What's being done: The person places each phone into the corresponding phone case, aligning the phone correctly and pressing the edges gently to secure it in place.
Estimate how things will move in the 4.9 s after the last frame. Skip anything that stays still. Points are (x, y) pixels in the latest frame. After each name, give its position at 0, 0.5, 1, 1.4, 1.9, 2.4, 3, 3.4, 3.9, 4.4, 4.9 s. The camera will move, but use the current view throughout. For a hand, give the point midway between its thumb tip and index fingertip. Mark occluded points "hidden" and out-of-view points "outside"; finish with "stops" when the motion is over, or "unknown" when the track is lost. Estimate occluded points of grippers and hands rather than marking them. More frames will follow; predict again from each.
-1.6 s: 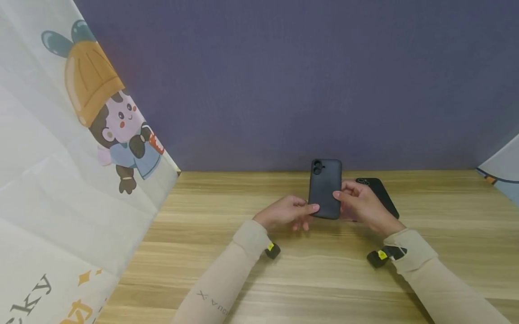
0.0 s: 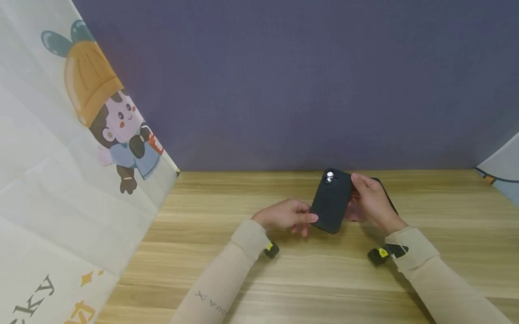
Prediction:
black phone in a dark case: (332, 201) (330, 198) (329, 197) (331, 197) (329, 193) (328, 193) (324, 198) (320, 204) (318, 206) stops
left hand: (317, 225) (317, 223) (315, 222) (315, 221) (317, 219) (319, 217) (316, 200) (309, 187) stops
right hand: (352, 178) (347, 181) (339, 185) (340, 185) (337, 185) (334, 187) (328, 192) (323, 196) (321, 199) stops

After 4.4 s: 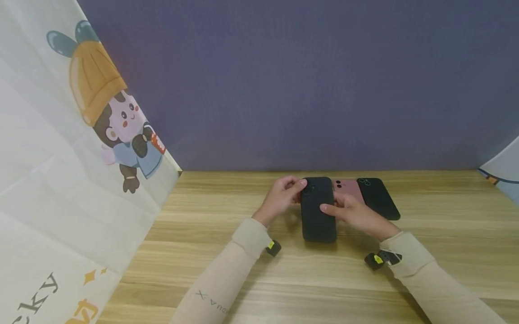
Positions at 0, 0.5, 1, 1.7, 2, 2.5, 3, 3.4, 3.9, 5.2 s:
black phone in a dark case: (318, 209) (318, 209) (318, 210) (317, 211) (316, 214) (319, 216) (324, 213) (325, 205) (325, 203) (317, 192)
left hand: (309, 186) (308, 186) (308, 187) (308, 187) (310, 189) (313, 191) (316, 191) (319, 199) (320, 205) (313, 193)
right hand: (322, 201) (322, 202) (321, 203) (322, 205) (328, 203) (332, 196) (335, 193) (339, 186) (340, 185) (326, 198)

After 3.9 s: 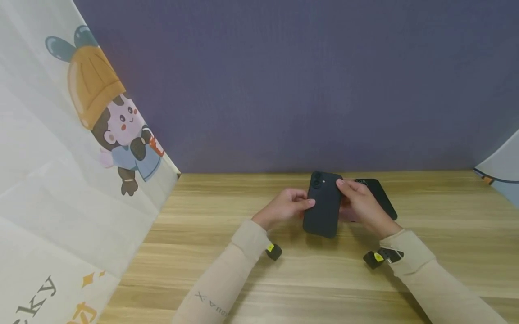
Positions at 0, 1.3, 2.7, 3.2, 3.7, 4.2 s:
black phone in a dark case: (323, 204) (315, 193) (323, 205) (326, 204) (330, 200) (328, 198)
left hand: (318, 206) (311, 194) (320, 205) (323, 207) stops
right hand: (337, 186) (324, 199) (342, 185) (346, 183) (350, 179) (345, 185)

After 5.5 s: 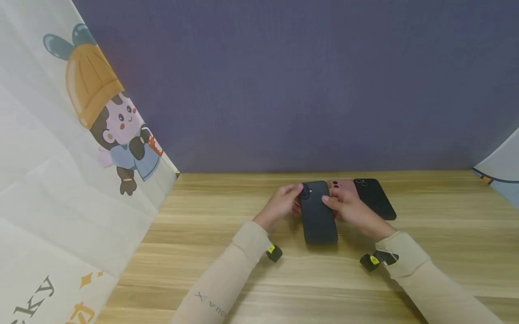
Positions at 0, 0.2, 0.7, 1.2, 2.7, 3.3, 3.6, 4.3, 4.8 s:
left hand: (308, 189) (307, 189) (307, 191) (312, 202) (307, 200) (308, 203) (307, 204) (305, 207) (305, 209)

